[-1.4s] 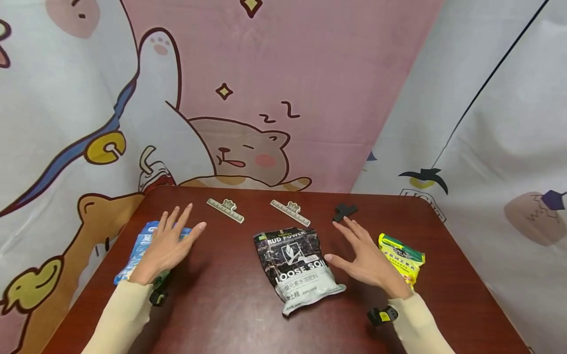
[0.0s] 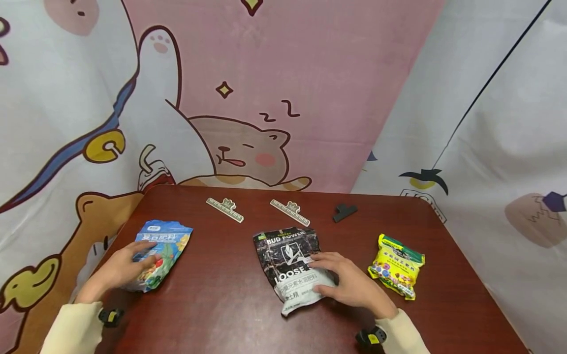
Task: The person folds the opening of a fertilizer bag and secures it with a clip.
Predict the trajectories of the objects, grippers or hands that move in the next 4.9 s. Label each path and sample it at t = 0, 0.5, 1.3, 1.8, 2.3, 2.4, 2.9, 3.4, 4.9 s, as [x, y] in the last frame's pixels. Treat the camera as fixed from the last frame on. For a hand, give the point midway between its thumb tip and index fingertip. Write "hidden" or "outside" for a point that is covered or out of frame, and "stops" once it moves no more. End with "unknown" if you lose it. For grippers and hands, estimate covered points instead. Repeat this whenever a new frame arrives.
blue fertilizer bag: [158, 255] [158, 255] [174, 259] [187, 261] [197, 263] [199, 263] [209, 265] stops
left hand: [163, 251] [163, 251] [180, 257] [194, 260] [205, 262] [207, 263] [216, 265] [218, 265] [188, 223]

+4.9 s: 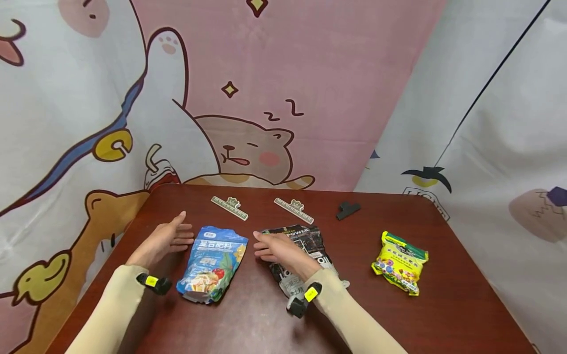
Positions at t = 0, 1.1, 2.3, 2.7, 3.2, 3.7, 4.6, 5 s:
blue fertilizer bag: [213, 264] [211, 264] [212, 261] [211, 258] [214, 250] [216, 244] [219, 236] [218, 235]
left hand: [194, 221] [201, 240] [203, 240] [200, 235] [199, 225] [197, 219] stops
right hand: [260, 237] [245, 243] [244, 248] [244, 239] [246, 229] stops

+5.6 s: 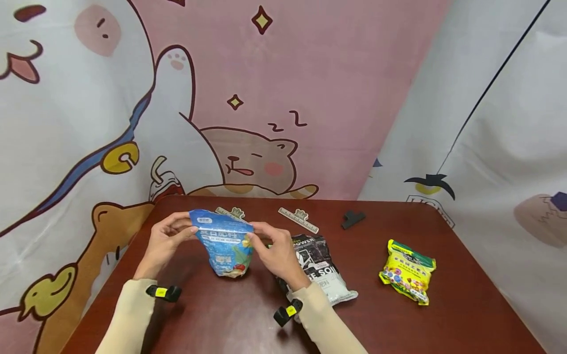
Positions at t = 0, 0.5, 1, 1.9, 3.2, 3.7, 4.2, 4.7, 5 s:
blue fertilizer bag: [225, 243] [226, 243] [227, 247] [227, 253] stops
left hand: [201, 224] [200, 223] [204, 231] [205, 238] [229, 237] [228, 238] [225, 238] stops
right hand: [252, 231] [250, 230] [249, 232] [249, 238] [231, 235] [231, 237] [235, 238] stops

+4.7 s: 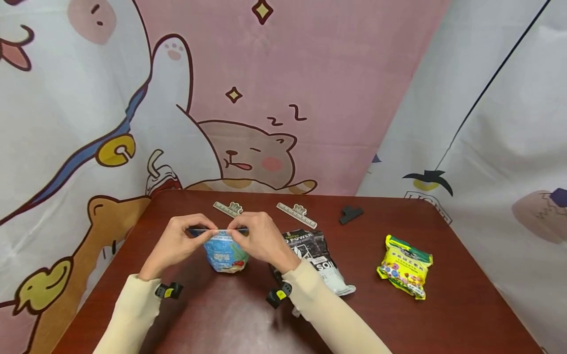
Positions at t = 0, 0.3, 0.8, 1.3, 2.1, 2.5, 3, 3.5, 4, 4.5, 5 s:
left hand: [222, 233] [219, 234] [218, 234] [216, 233] [214, 234] [212, 233] [211, 234] [207, 234] stops
right hand: [234, 232] [235, 232] [236, 233] [238, 233] [240, 234] [243, 233] [246, 233] [248, 232] stops

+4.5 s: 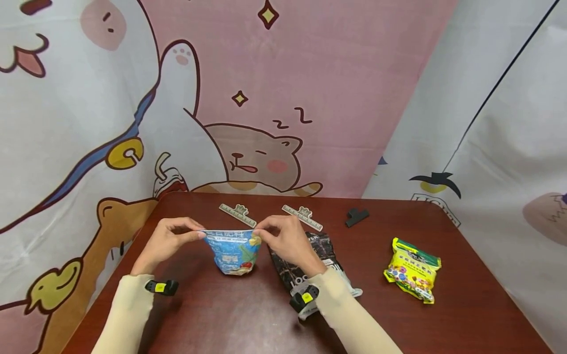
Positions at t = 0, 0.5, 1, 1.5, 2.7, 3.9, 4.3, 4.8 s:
right hand: [259, 232] [258, 233] [255, 223] [250, 216] [247, 210] [248, 213] stops

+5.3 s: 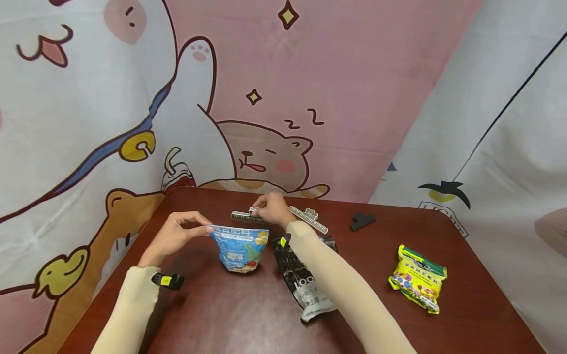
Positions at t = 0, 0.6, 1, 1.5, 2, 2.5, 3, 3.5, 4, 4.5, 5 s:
long white patterned clip: [252, 215] [260, 212] [263, 211] [265, 210] [266, 211] [262, 216] [254, 220] [250, 221] [243, 224] [236, 225] [233, 226]
right hand: [258, 212] [267, 207] [270, 205] [274, 204] [275, 205] [270, 209] [263, 214] [258, 215] [252, 219] [242, 221] [240, 222]

